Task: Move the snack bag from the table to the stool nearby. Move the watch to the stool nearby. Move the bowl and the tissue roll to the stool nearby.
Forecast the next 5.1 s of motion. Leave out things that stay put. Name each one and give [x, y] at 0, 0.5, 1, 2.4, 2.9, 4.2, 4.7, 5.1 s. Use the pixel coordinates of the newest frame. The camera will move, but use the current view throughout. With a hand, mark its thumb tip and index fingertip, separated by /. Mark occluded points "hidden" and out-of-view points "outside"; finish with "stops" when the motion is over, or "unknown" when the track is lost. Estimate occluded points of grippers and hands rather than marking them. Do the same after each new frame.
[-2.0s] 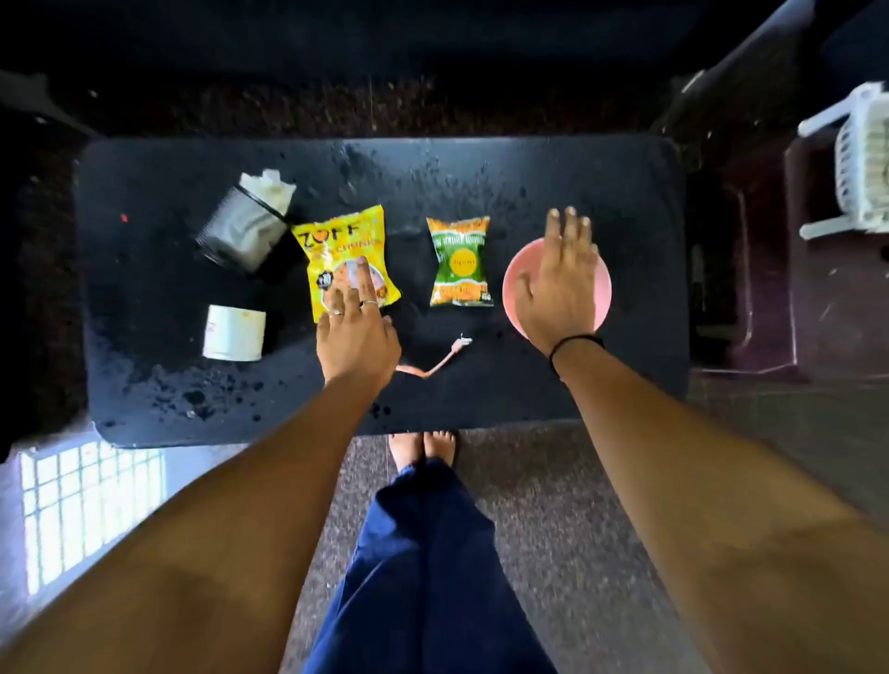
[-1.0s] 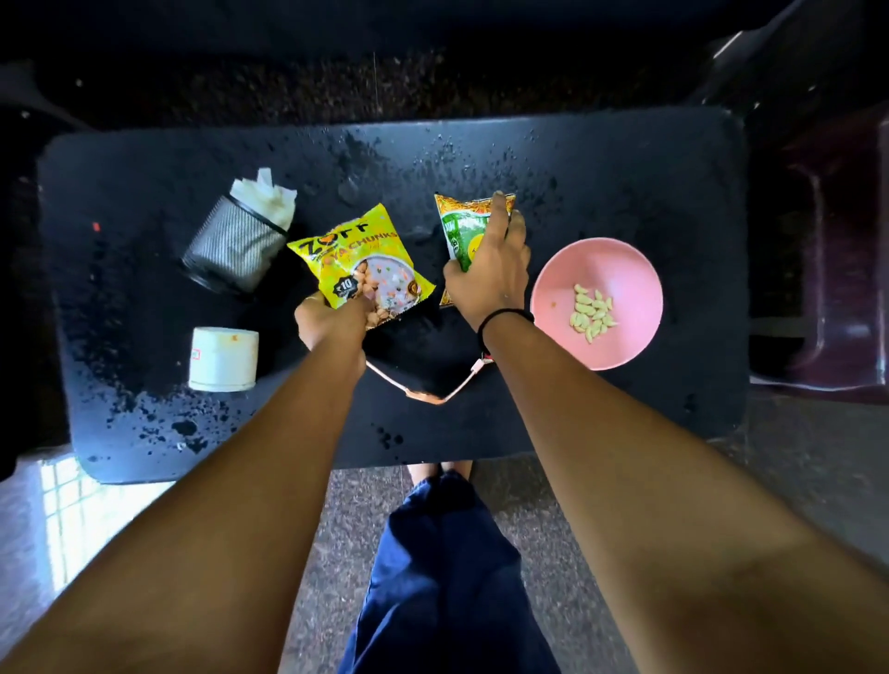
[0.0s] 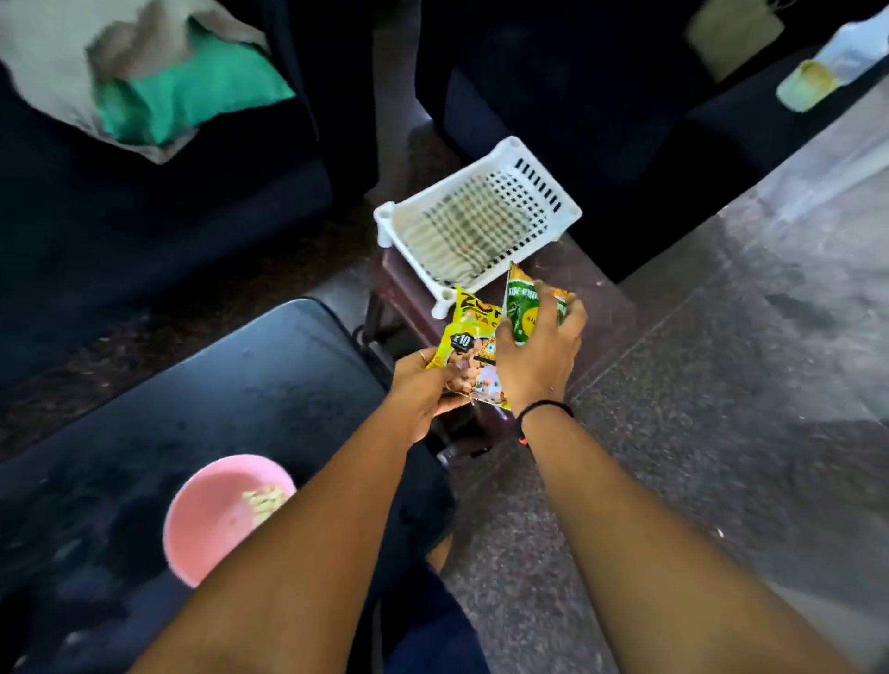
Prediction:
green and orange snack bag: [533, 308] [521, 317] [493, 321] hidden hidden [493, 336] stops
pink-strapped watch: outside outside outside outside outside [541, 382] stops
left hand: [466, 368]/[464, 359] [468, 372]/[475, 360] [432, 365]/[430, 354] outside outside [490, 419]/[479, 421] [385, 510]/[391, 499] [39, 670]/[24, 652]
right hand: [505, 319]/[540, 283] [485, 319]/[525, 300] [458, 323]/[509, 295] outside outside [564, 360]/[565, 341] [348, 459]/[336, 428] [214, 474]/[208, 423]

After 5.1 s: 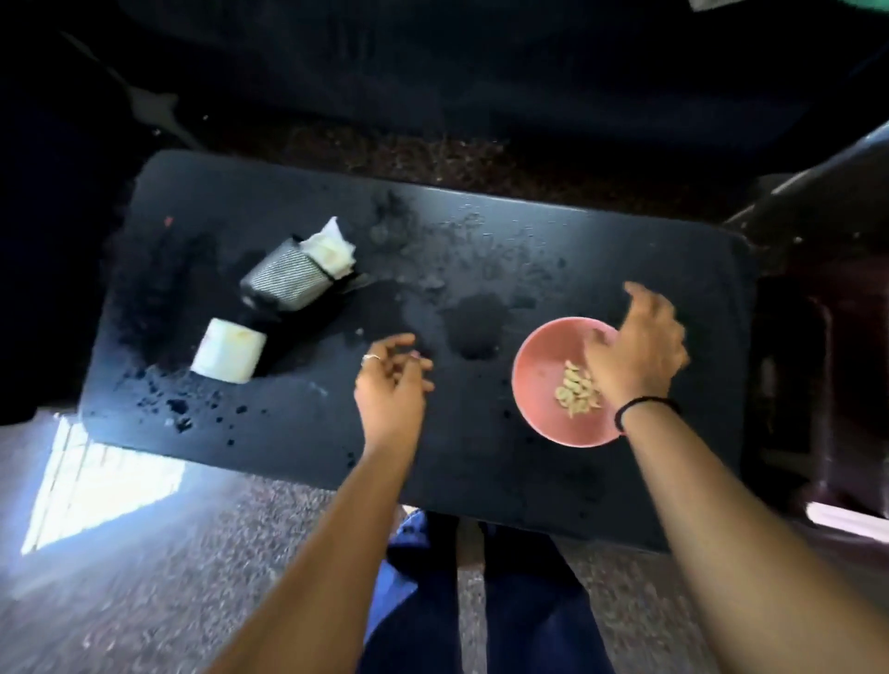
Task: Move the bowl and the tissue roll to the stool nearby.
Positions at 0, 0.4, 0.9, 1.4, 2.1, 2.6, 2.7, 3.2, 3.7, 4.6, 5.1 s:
pink bowl with nuts: [574, 381] [565, 383] [606, 363] outside outside outside outside outside outside outside outside
black mesh holder with tissues: [294, 271] [295, 276] [350, 261] [778, 287] outside outside outside outside outside outside outside
left hand: [408, 362]/[413, 342] [295, 314]/[243, 260] [370, 302]/[307, 251] [856, 372]/[813, 263] outside outside outside outside outside outside outside
right hand: [599, 333]/[626, 288] [614, 391]/[603, 374] [655, 391]/[649, 377] outside outside outside outside outside outside outside outside

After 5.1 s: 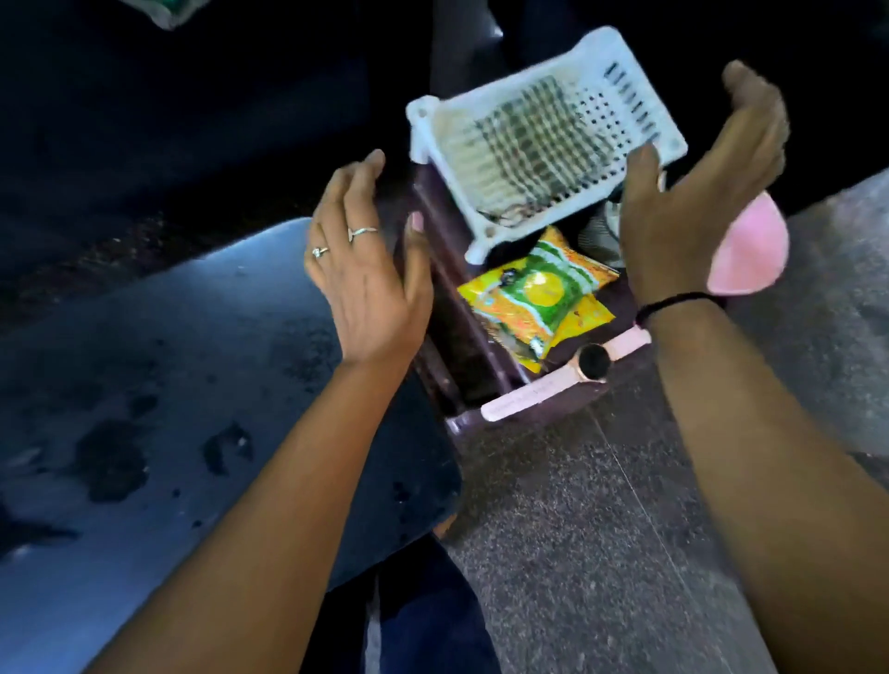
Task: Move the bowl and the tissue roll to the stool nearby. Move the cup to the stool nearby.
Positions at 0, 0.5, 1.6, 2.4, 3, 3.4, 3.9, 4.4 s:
pink-strapped watch: [593, 363] [593, 363] [593, 363] [593, 363] [566, 368] [567, 389] [549, 354] [551, 354]
white cup: hidden outside outside [676, 423] [734, 380] [730, 373] [668, 329] [664, 318]
left hand: [409, 215]/[371, 160] outside [54, 528]/outside [651, 450]/[642, 352] [613, 376]/[602, 339] [669, 402]/[630, 390] [634, 382]/[590, 349] [598, 370]/[603, 312]
right hand: [644, 153]/[731, 97] outside outside/[8, 472] [626, 432]/[681, 401] [684, 383]/[737, 362] [687, 376]/[737, 358] [625, 337]/[675, 318] [621, 327]/[680, 304]

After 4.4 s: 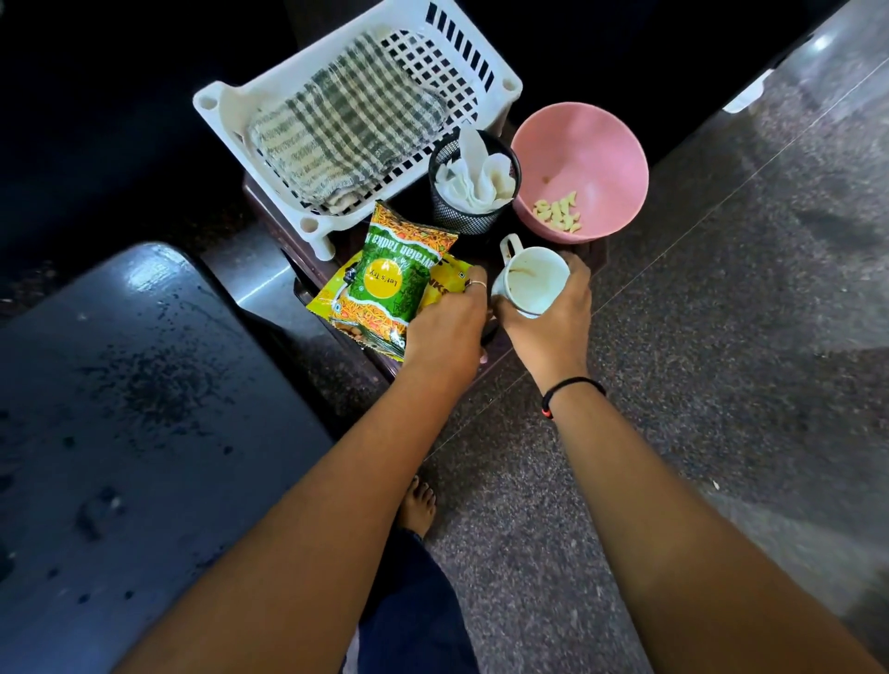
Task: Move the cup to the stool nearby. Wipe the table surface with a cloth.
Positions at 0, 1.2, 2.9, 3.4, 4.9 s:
pink-strapped watch: [488, 328] [402, 376] stops
white cup: [531, 281] [480, 305] [480, 305] hidden hidden
checked cloth: [347, 122] [337, 123] outside [155, 442] [123, 326]
left hand: [478, 349]/[471, 286] [268, 215]/[245, 191] outside outside [10, 553]/outside
right hand: [492, 298]/[553, 261] [284, 156]/[283, 81] outside [105, 512]/[129, 475] [23, 324]/[49, 273]

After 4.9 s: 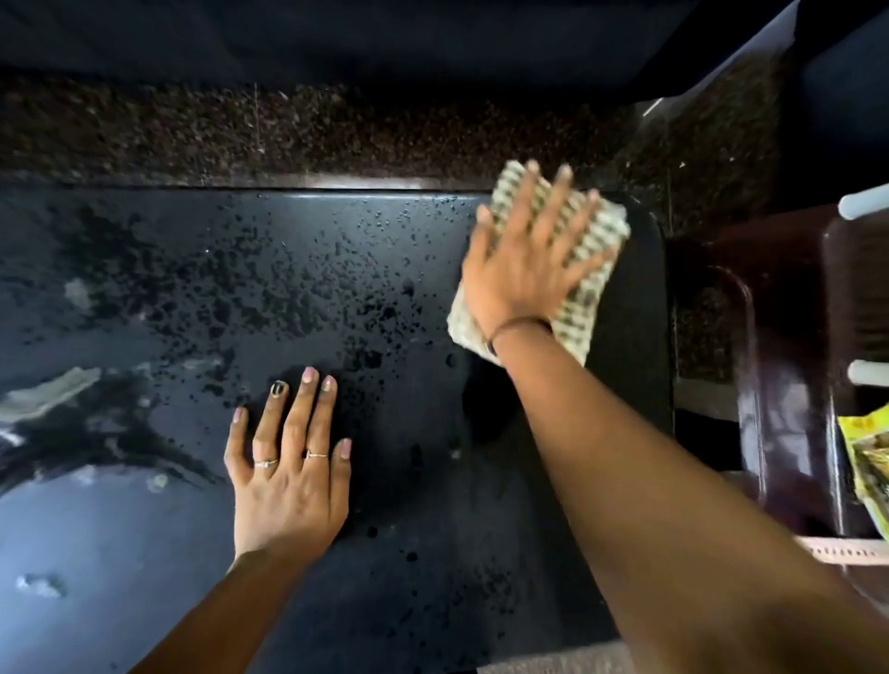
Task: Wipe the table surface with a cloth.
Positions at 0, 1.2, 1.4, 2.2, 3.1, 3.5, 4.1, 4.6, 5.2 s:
checked cloth: [539, 267] [443, 241] [446, 309] [365, 235] [249, 437] [240, 255] [209, 598] [170, 273] [130, 517]
left hand: [335, 437]/[315, 379] [336, 437]/[318, 380] [335, 437]/[318, 379] [252, 496]/[248, 422] [69, 490]/[28, 420] [68, 490]/[29, 420] [64, 488]/[29, 421] [66, 488]/[20, 420] [26, 485]/[3, 417]
right hand: [486, 212]/[534, 173] [372, 170]/[399, 173] [378, 287]/[403, 227] [291, 200]/[326, 168] [175, 403]/[212, 334] [147, 228]/[189, 170] [143, 576]/[172, 498] [77, 255]/[106, 186] [58, 522]/[58, 439]

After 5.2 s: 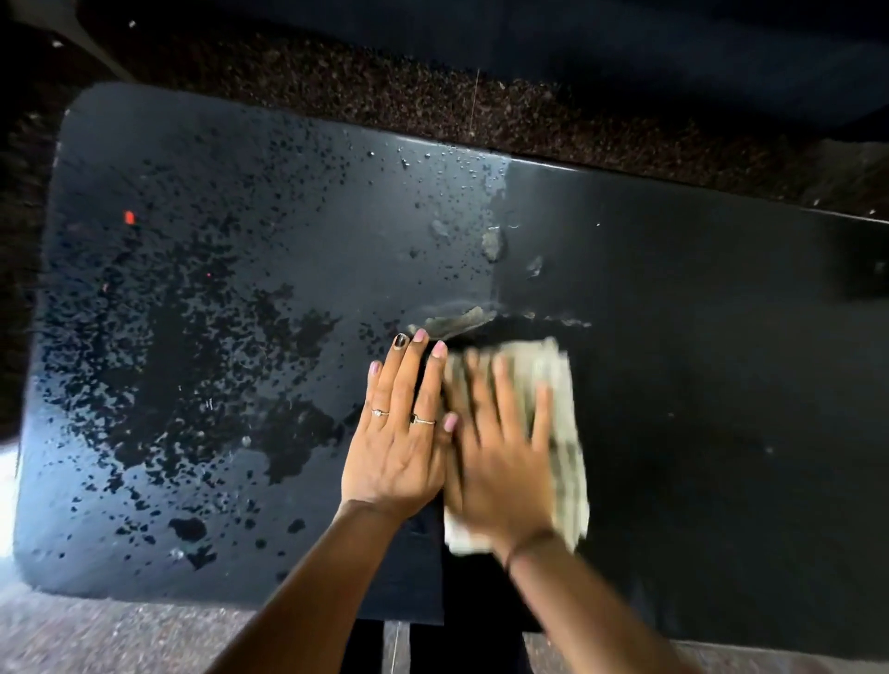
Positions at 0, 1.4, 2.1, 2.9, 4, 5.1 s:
checked cloth: [514, 445] [439, 188] [269, 561] [115, 283] [695, 525] [733, 587]
left hand: [447, 399]/[434, 338] outside/[42, 383] outside/[69, 376] outside/[49, 332] [6, 392]/[57, 414] [347, 407]/[312, 357]
right hand: [441, 436]/[452, 366] [375, 122]/[412, 90] [198, 566]/[242, 499] outside/[11, 221] [785, 523]/[819, 467] [675, 579]/[692, 516]

